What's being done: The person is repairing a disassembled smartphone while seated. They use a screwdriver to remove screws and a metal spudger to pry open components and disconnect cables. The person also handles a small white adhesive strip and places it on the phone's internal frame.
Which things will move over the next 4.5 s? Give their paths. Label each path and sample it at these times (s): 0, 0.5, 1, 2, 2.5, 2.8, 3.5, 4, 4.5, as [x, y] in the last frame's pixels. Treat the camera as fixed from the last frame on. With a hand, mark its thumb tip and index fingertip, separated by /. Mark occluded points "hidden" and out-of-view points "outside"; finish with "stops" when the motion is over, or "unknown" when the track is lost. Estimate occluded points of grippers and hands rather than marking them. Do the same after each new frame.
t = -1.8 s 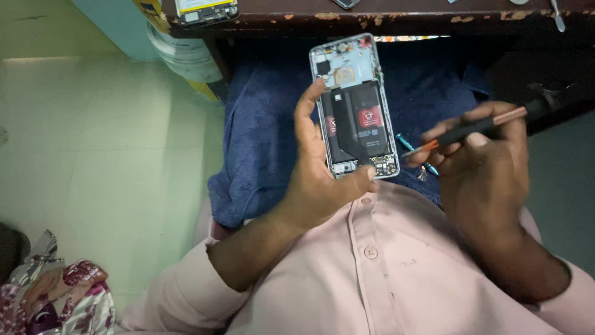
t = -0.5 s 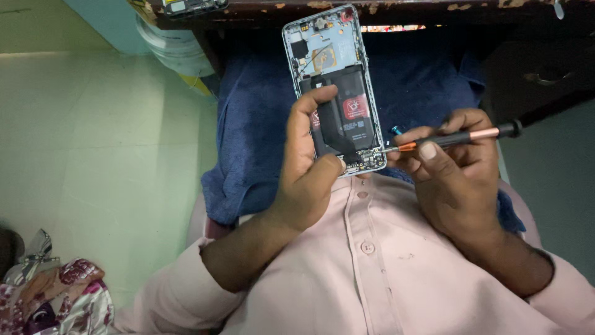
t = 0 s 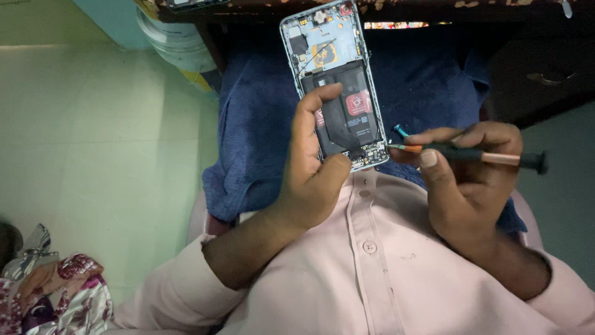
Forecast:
black and orange screwdriver: [462, 154] [455, 143] [437, 132] [424, 137] [443, 132] [434, 139] [448, 161] [435, 172] [436, 142]
small black circuit board: [370, 157] [369, 160] [368, 162] [360, 165] [370, 161] [368, 160] [369, 155] [369, 152] [364, 153]
left hand: [341, 159]/[338, 96] [339, 162]/[340, 104] [336, 161]/[340, 101] [356, 139]/[338, 114] [352, 166]/[345, 98] [350, 155]/[341, 94] [351, 163]/[342, 96] [345, 160]/[340, 105] [341, 161]/[337, 100]
right hand: [429, 152]/[461, 137] [426, 151]/[447, 135] [431, 138]/[431, 124] [414, 147]/[415, 130] [428, 143]/[429, 132] [425, 148]/[427, 139] [416, 161]/[433, 150] [402, 164]/[414, 155] [416, 148]/[419, 140]

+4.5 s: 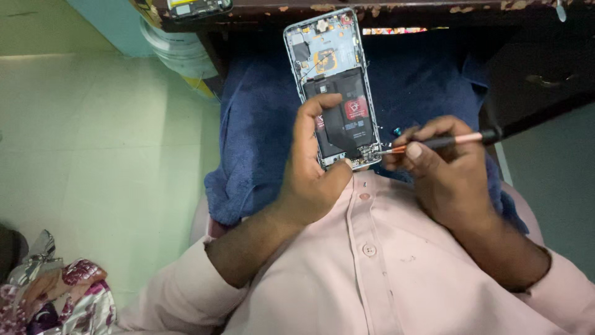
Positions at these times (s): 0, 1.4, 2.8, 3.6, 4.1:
opened smartphone with exposed battery: [333, 91] [341, 96] [333, 97] [351, 83] [343, 103]
black and orange screwdriver: [437, 143] [428, 156] [475, 53] [488, 28] [474, 180]
small black circuit board: [365, 154] [371, 157] [406, 51] hidden hidden
left hand: [343, 162]/[338, 102] [371, 171]/[347, 105] [340, 140]/[331, 95] [342, 133]/[340, 65] [335, 162]/[327, 80]
right hand: [417, 149]/[420, 141] [400, 154]/[396, 142] [429, 62]/[438, 66] [501, 6]/[496, 6] [479, 156]/[443, 164]

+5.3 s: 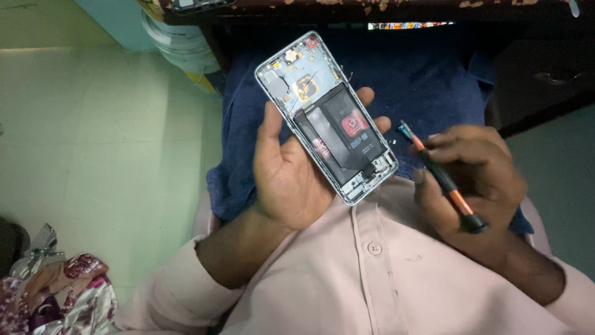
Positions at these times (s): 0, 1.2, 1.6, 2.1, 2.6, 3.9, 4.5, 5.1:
opened smartphone with exposed battery: [326, 118] [332, 119] [336, 119] [315, 98] [324, 83] [336, 94] [341, 118] [342, 117]
black and orange screwdriver: [443, 179] [430, 194] [414, 197] [455, 101] [432, 126] [409, 148] stops
teal screwdriver: [410, 136] [410, 136] [410, 136] [410, 136] [410, 136] [449, 172] [427, 171] [433, 170]
left hand: [266, 104]/[348, 87] [273, 115]/[353, 88] [281, 120]/[350, 87] [285, 103]/[342, 76] [358, 158]/[336, 79] [357, 161]/[343, 103] [357, 171]/[344, 108] [358, 170]/[347, 110]
right hand: [424, 170]/[433, 155] [382, 194]/[396, 172] [367, 206]/[373, 186] [445, 122]/[454, 101] [411, 151]/[426, 144] [431, 173]/[491, 146] [402, 173]/[438, 156] [403, 178]/[446, 156]

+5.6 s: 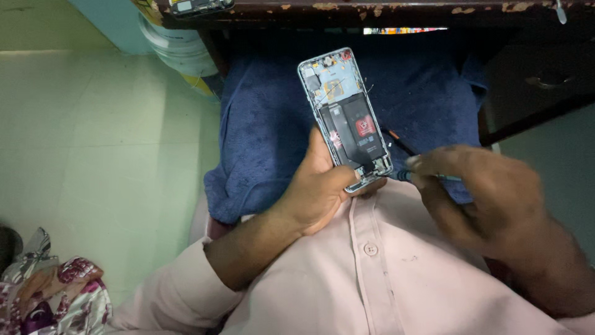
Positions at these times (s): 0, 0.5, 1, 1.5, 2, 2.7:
teal screwdriver: [428, 176] [419, 174] [421, 175] [413, 179] [420, 179] [423, 178]
right hand: [415, 183]/[431, 168] [428, 189]/[419, 150] [430, 192]/[426, 157] [436, 195]/[422, 167] [428, 195]/[420, 157] [432, 193]/[420, 155]

